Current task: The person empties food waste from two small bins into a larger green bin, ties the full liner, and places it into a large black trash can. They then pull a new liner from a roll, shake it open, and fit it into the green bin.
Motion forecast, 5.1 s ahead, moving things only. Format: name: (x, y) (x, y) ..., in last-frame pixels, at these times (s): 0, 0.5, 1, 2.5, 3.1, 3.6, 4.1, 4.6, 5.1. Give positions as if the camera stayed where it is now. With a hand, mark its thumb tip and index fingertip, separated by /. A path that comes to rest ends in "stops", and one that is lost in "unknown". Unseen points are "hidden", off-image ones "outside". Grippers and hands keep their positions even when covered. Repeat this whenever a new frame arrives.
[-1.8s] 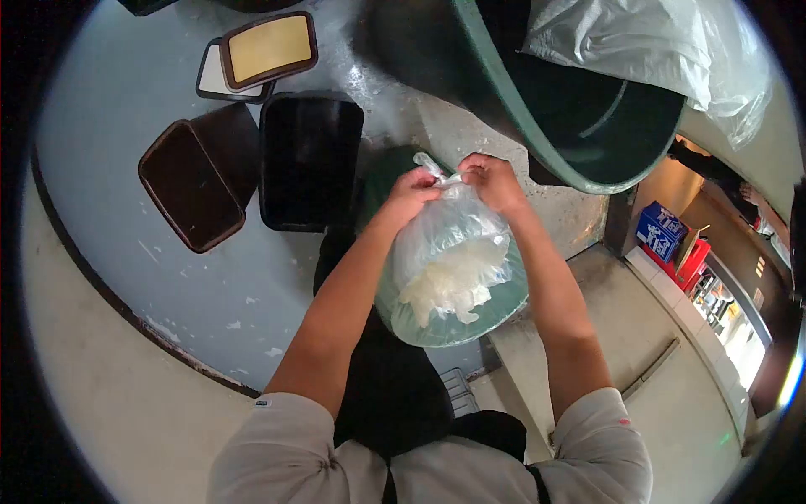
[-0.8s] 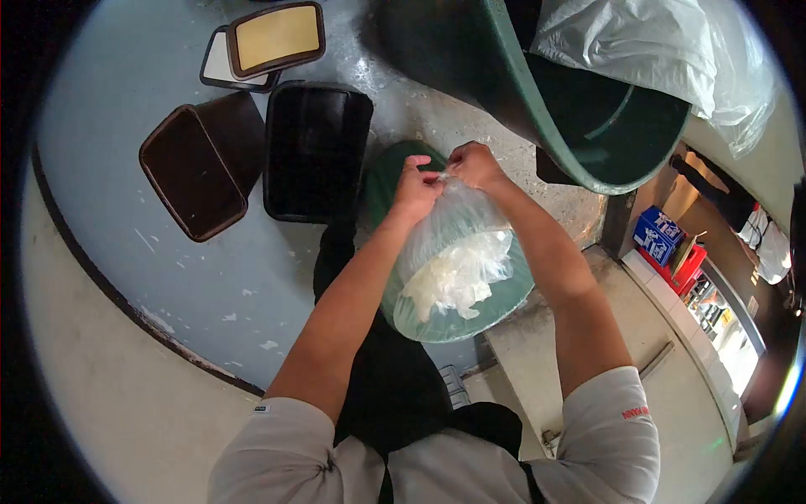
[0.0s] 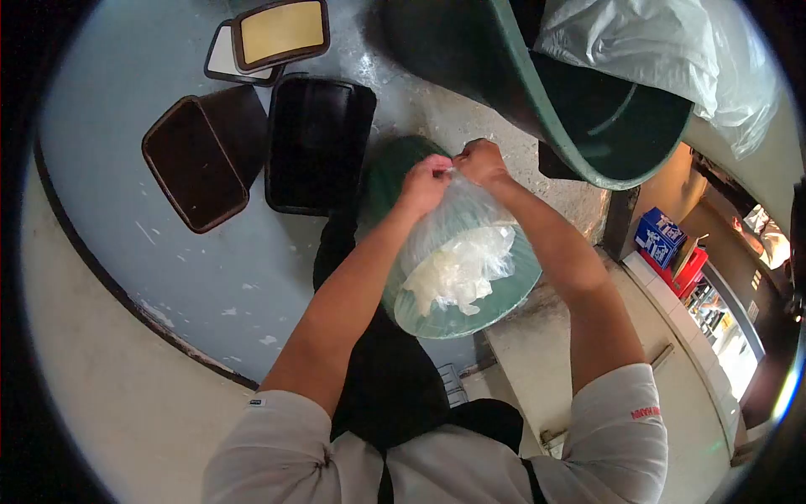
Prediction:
clear bin liner with waste: (458, 257) (463, 259) (460, 257) (461, 259) (470, 308) (446, 274) (457, 275) stops
left hand: (447, 172)/(448, 161) (451, 171)/(443, 166) (449, 171)/(445, 162) (450, 169)/(438, 171) (451, 389)/(448, 362) (439, 178)/(435, 174) (449, 183)/(449, 176) (443, 179)/(443, 172) (433, 182)/(435, 176)
right hand: (459, 159)/(464, 156) (456, 168)/(456, 165) (462, 160)/(464, 158) (497, 155)/(504, 162) (555, 344)/(559, 344) (456, 169)/(459, 155) (466, 172)/(469, 171) (456, 168)/(452, 167) (443, 172)/(447, 167)

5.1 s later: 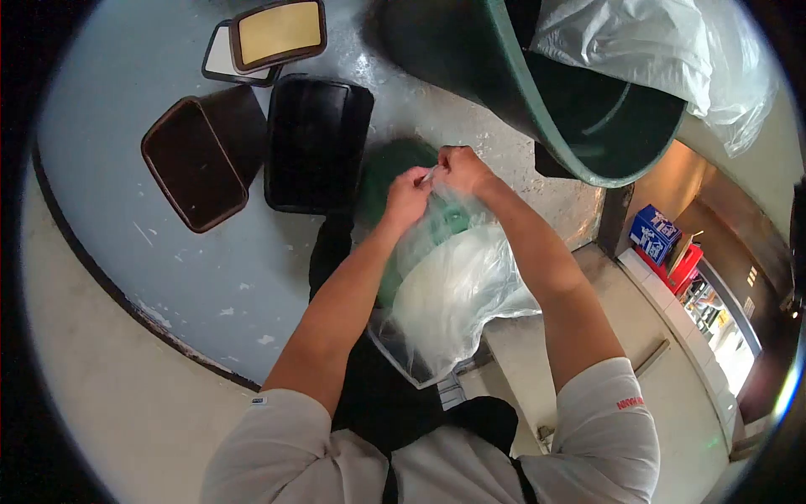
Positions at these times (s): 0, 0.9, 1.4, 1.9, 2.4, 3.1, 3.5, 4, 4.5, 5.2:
left hand: (429, 181)/(431, 174) (430, 178)/(432, 169) (430, 181)/(429, 168) (424, 181)/(421, 163) (429, 184)/(421, 166) (437, 182)/(439, 174) (438, 181)/(438, 171) (441, 182)/(440, 171) (441, 195)/(434, 192) (335, 343)/(332, 302)
right hand: (438, 171)/(442, 165) (442, 175)/(443, 167) (443, 169)/(438, 166) (448, 175)/(445, 173) (448, 182)/(445, 174) (454, 171)/(450, 168) (448, 177)/(452, 171) (467, 154)/(465, 158) (471, 173)/(476, 177) (556, 313)/(554, 294)

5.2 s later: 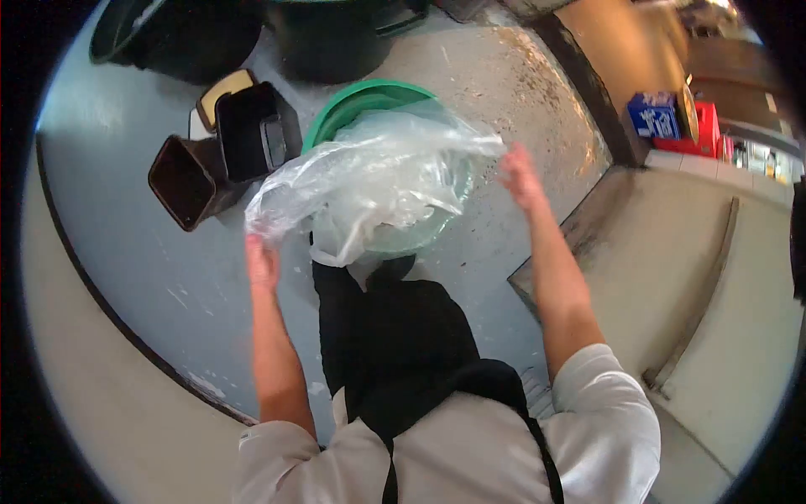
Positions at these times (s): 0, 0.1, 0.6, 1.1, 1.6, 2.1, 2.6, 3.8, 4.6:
clear bin liner with waste: (380, 183) (383, 176) (425, 191) (432, 188) (428, 141) (389, 152) (391, 150) (399, 148) (387, 161)
left hand: (251, 233)/(260, 213) (300, 224)/(293, 206) (324, 240)/(336, 242) (265, 246)/(274, 226) (388, 174)/(371, 125) (368, 184)/(359, 157) (376, 156)/(371, 138) (426, 193)/(436, 163) (389, 181)/(388, 154)
right hand: (514, 151)/(511, 145) (467, 175)/(469, 168) (558, 193)/(548, 187) (550, 201)/(539, 196) (422, 146)/(422, 128) (422, 147)/(427, 106) (458, 182)/(473, 116) (314, 145)/(301, 142) (426, 104)/(408, 117)

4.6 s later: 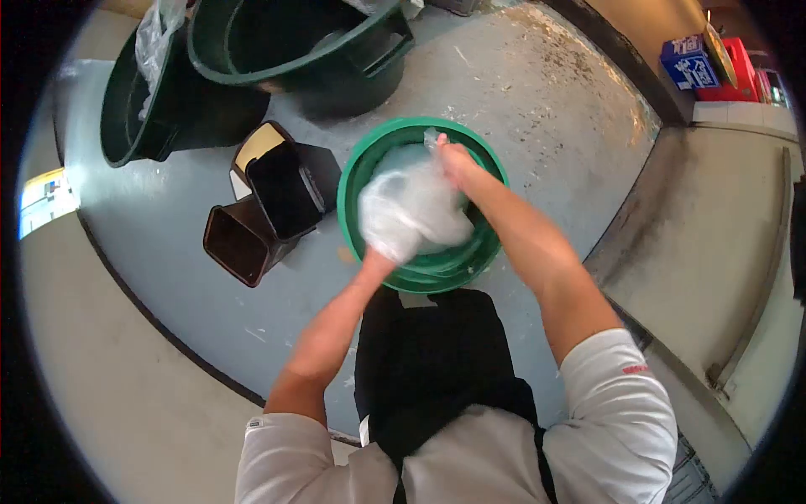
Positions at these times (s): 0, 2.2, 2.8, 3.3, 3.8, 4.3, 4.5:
left hand: (417, 227)/(410, 201) (365, 225)/(356, 215) (403, 214)/(399, 200) (403, 210)/(401, 193) (411, 206)/(410, 192) (422, 219)/(399, 215) (429, 209)/(403, 208)
right hand: (440, 132)/(427, 149) (378, 198)/(367, 197) (419, 212)/(418, 195) (421, 212)/(422, 202) (429, 194)/(434, 190) (423, 233)/(426, 239) (435, 254)/(430, 258)

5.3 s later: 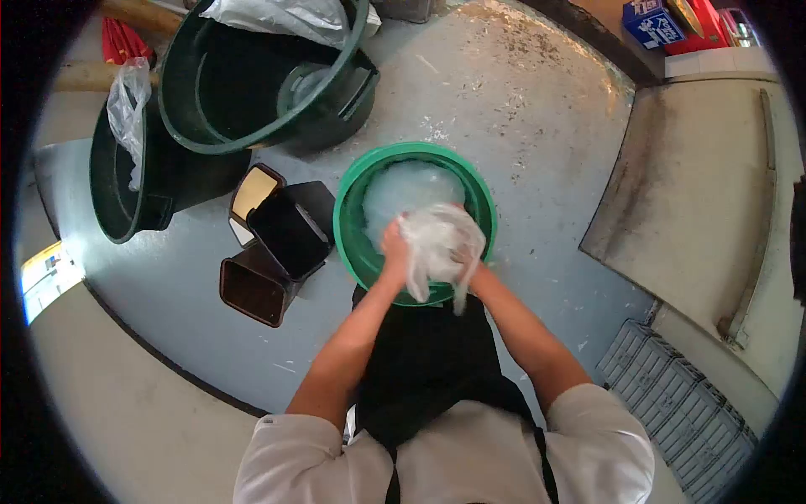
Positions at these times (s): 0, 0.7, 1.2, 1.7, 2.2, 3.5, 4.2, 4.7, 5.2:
clear bin liner with waste: (422, 220) (412, 232) (436, 234) (476, 252) (480, 276) hidden (284, 95) (301, 62) (301, 62)
bright green round bin: (414, 226) (414, 229) (437, 216) (464, 231) (454, 231) (450, 193) stops
left hand: (422, 246)/(404, 218) (368, 284)/(367, 289) (367, 266)/(371, 270) (431, 274)/(423, 288) (394, 278)/(399, 277) (260, 305)/(268, 304) (294, 378)/(302, 379) (255, 309)/(265, 306) (341, 356)/(334, 355)
right hand: (430, 244)/(437, 214) (409, 235)/(407, 246) (451, 261)/(446, 260) (483, 271)/(476, 280) (539, 305)/(521, 315) unknown

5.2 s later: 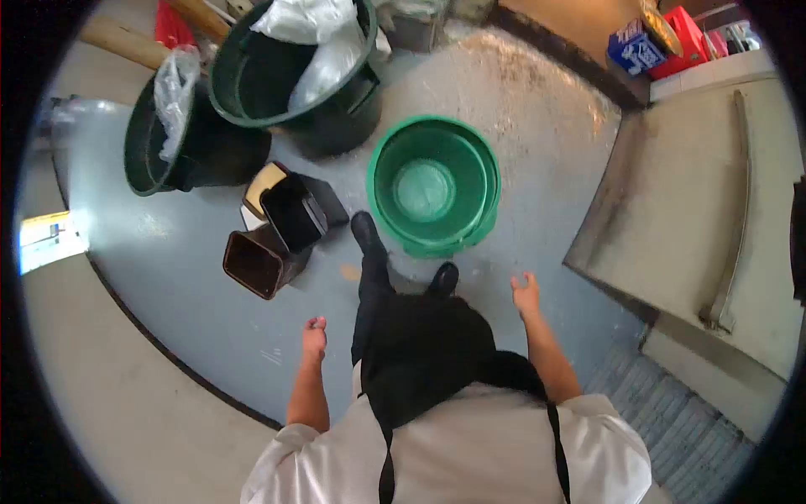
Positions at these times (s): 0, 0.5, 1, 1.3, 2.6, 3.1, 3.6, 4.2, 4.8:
bright green round bin: (433, 186) (433, 186) (387, 186) (380, 183) stops
left hand: (323, 318)/(318, 320) (412, 236)/(396, 241) (349, 228)/(336, 230) (331, 242)/(315, 254) (509, 326)/(509, 325) (484, 245)/(480, 250) outside outside outside
right hand: (512, 279)/(525, 273) (561, 326)/(563, 328) (558, 301)/(558, 302) (573, 257)/(572, 257) (596, 139)/(595, 139) outside outside outside outside

